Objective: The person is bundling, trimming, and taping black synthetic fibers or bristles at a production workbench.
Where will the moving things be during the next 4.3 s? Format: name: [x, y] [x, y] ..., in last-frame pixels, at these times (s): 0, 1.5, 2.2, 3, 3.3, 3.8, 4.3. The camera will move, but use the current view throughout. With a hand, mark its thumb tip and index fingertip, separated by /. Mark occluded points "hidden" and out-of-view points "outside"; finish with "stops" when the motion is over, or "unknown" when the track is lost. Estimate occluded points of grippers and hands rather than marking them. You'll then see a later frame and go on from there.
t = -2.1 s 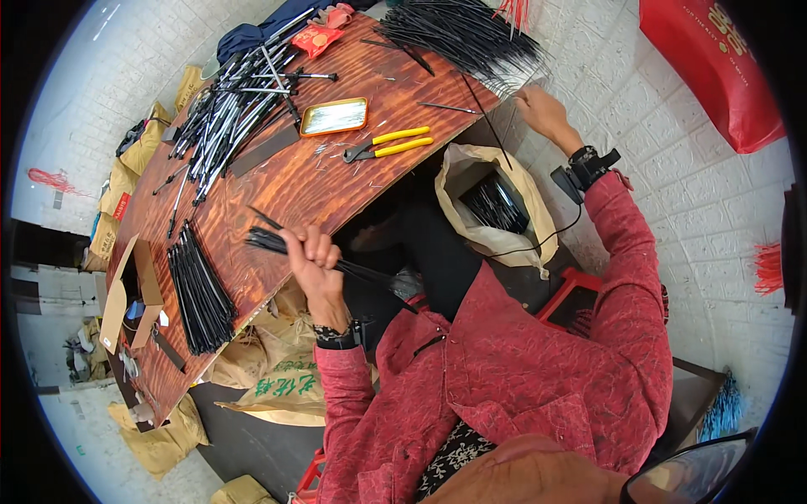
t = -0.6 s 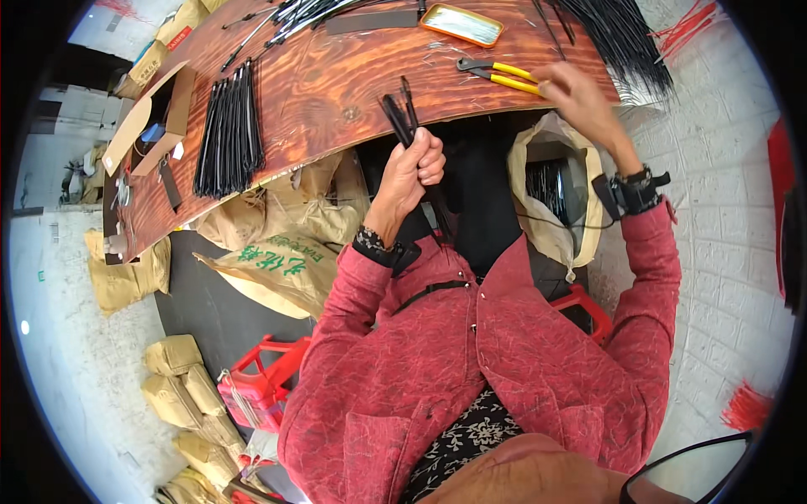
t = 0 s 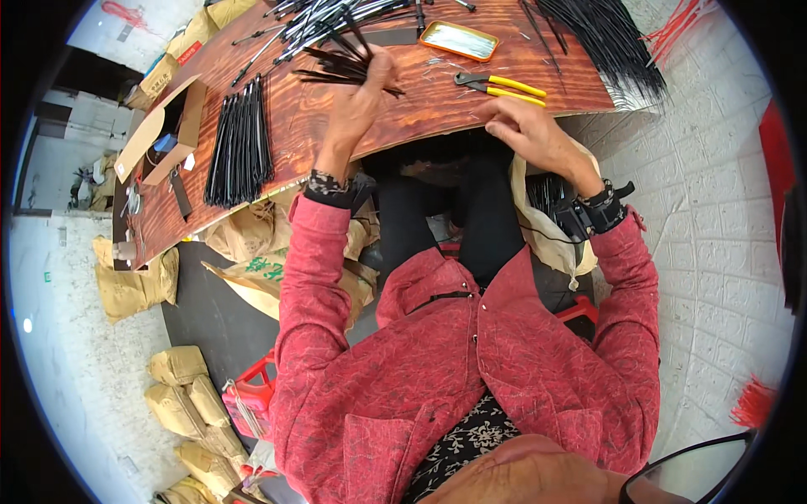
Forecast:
bundle of thin black ribs: [353, 69] [317, 47] [338, 132] [397, 178] [408, 189] [411, 189] [393, 184]
left hand: [384, 49]/[395, 60] [361, 36]/[343, 64] [352, 122]/[354, 147] [396, 197]/[414, 196] [401, 218]/[416, 211] [374, 217]/[366, 200] [396, 199]/[404, 191]
right hand: [494, 122]/[485, 108] [473, 152]/[464, 153] [407, 197]/[400, 196] [429, 220]/[425, 236] [431, 230]/[426, 246] [437, 232]/[435, 247] [424, 227]/[425, 241]

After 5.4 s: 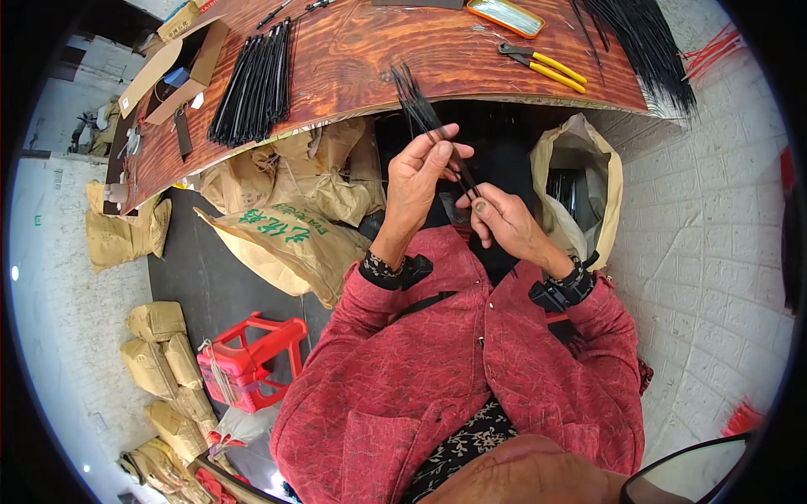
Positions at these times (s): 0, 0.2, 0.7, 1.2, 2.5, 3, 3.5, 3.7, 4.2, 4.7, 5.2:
bundle of thin black ribs: [444, 149] [463, 189] [487, 197] [482, 173] [474, 151] [466, 135] [460, 134] [462, 134] [468, 136] [455, 136] [492, 104]
left hand: [448, 144]/[455, 131] [460, 175]/[466, 157] [482, 189]/[490, 173] [470, 170]/[476, 174] [468, 148]/[466, 153] [462, 128]/[461, 131] [455, 125]/[454, 127] [455, 124]/[455, 126] [460, 124]/[459, 127] [451, 127]/[455, 126] [500, 107]/[502, 105]
right hand: [479, 199]/[465, 206] [487, 227]/[475, 233] [501, 211]/[496, 219] [498, 195]/[499, 202] [485, 161]/[483, 172] [477, 139]/[476, 150] [471, 137]/[470, 149] [473, 139]/[471, 151] [477, 144]/[477, 151] [465, 144]/[464, 152] [574, 64]/[569, 66]

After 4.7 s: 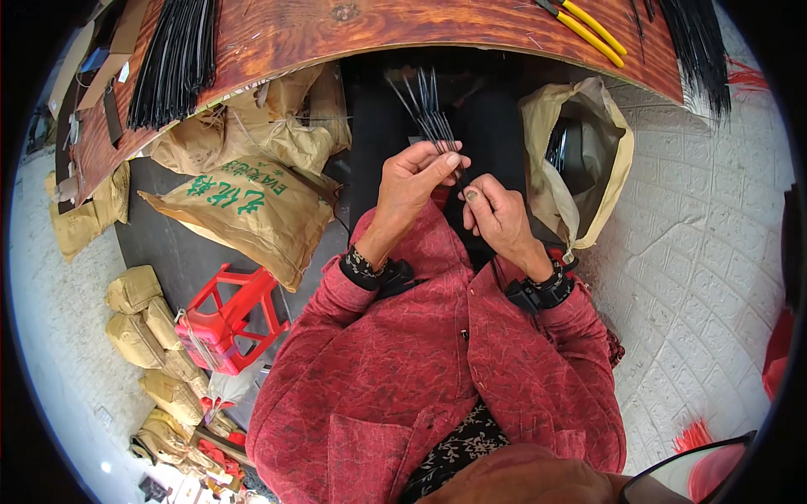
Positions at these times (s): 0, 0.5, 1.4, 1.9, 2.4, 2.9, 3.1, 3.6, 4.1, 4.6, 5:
bundle of thin black ribs: [456, 169] [544, 141] [470, 168] [450, 223] [434, 215] [455, 222] [457, 226] [468, 221] [488, 241] [501, 248] [473, 256]
single thin black rib: [638, 28] [638, 28] [668, 45] [483, 186] [481, 178] [457, 176] hidden hidden hidden hidden hidden
left hand: [453, 156]/[459, 147] [559, 152]/[559, 142] [486, 181]/[489, 172] [453, 230]/[458, 217] [434, 211]/[438, 202] [454, 219]/[458, 206] [452, 224]/[457, 209] [462, 217]/[467, 201] [497, 230]/[509, 216] [372, 215]/[370, 176] [419, 236]/[433, 201]
right hand: [474, 188]/[469, 196] [699, 115]/[689, 110] [721, 144]/[711, 145] [545, 283]/[550, 280] [527, 259]/[533, 257] [473, 230]/[473, 229] [470, 242]/[464, 248] [481, 226]/[465, 237] [472, 241]/[458, 257] [507, 271]/[487, 278] [484, 302]/[469, 303]

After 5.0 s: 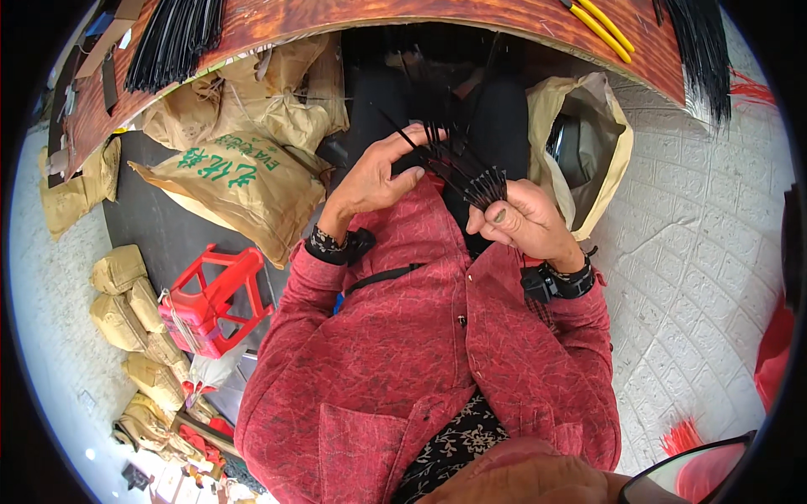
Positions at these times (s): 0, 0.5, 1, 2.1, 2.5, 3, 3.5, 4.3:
bundle of thin black ribs: [479, 183] [481, 175] [467, 164] [471, 164] [477, 156] [476, 156] [476, 140] [445, 159]
left hand: [421, 170]/[438, 134] [419, 161]/[432, 148] [400, 119]/[418, 113] [425, 162]/[438, 146] [437, 154]/[448, 124] [315, 93]/[327, 72] [436, 138]/[452, 115] [438, 179]/[405, 94]
right hand: [496, 214]/[475, 228] [508, 194]/[482, 214] [508, 194]/[476, 217] [490, 165]/[463, 181] [495, 165]/[468, 179] [484, 171]/[464, 185] [485, 148]/[461, 163] [488, 186]/[466, 210]

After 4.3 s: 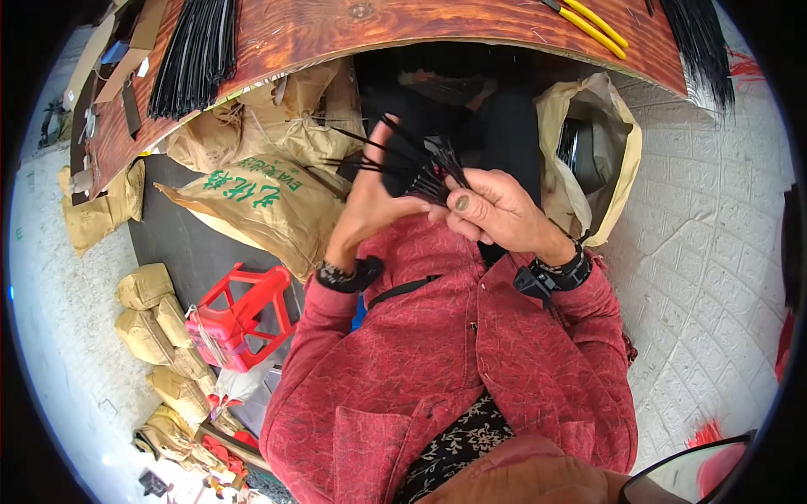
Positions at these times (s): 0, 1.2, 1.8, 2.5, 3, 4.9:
bundle of thin black ribs: [429, 174] outside outside outside outside outside
left hand: [429, 192]/[395, 120] outside outside outside outside outside
right hand: [455, 192]/[446, 215] [479, 73]/[475, 65] outside outside outside outside

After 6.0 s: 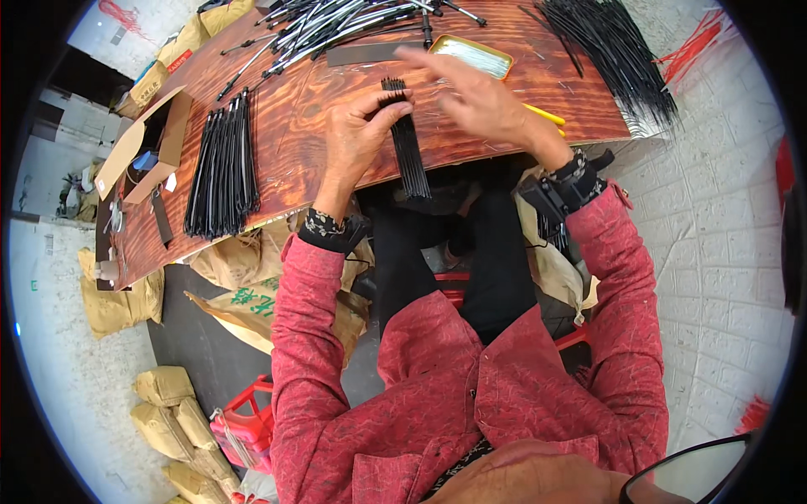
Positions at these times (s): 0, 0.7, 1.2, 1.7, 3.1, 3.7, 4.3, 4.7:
bundle of thin black ribs: [405, 139] [398, 114] [391, 133] stops
short thin metal wire: hidden hidden hidden [408, 87] [404, 91] [396, 93] stops
left hand: [406, 105]/[405, 95] [399, 86]/[399, 76] [393, 99]/[392, 91] [392, 104]/[395, 92] [399, 108]/[398, 96] [397, 110]/[398, 97] [397, 108]/[398, 95] [403, 107]/[405, 96]
right hand: [443, 93]/[405, 62] [458, 37]/[459, 36] [455, 36]/[450, 33] [442, 84]/[418, 78] [433, 84]/[415, 79] [426, 82]/[410, 81] [424, 86]/[408, 83] [416, 87]/[406, 83]

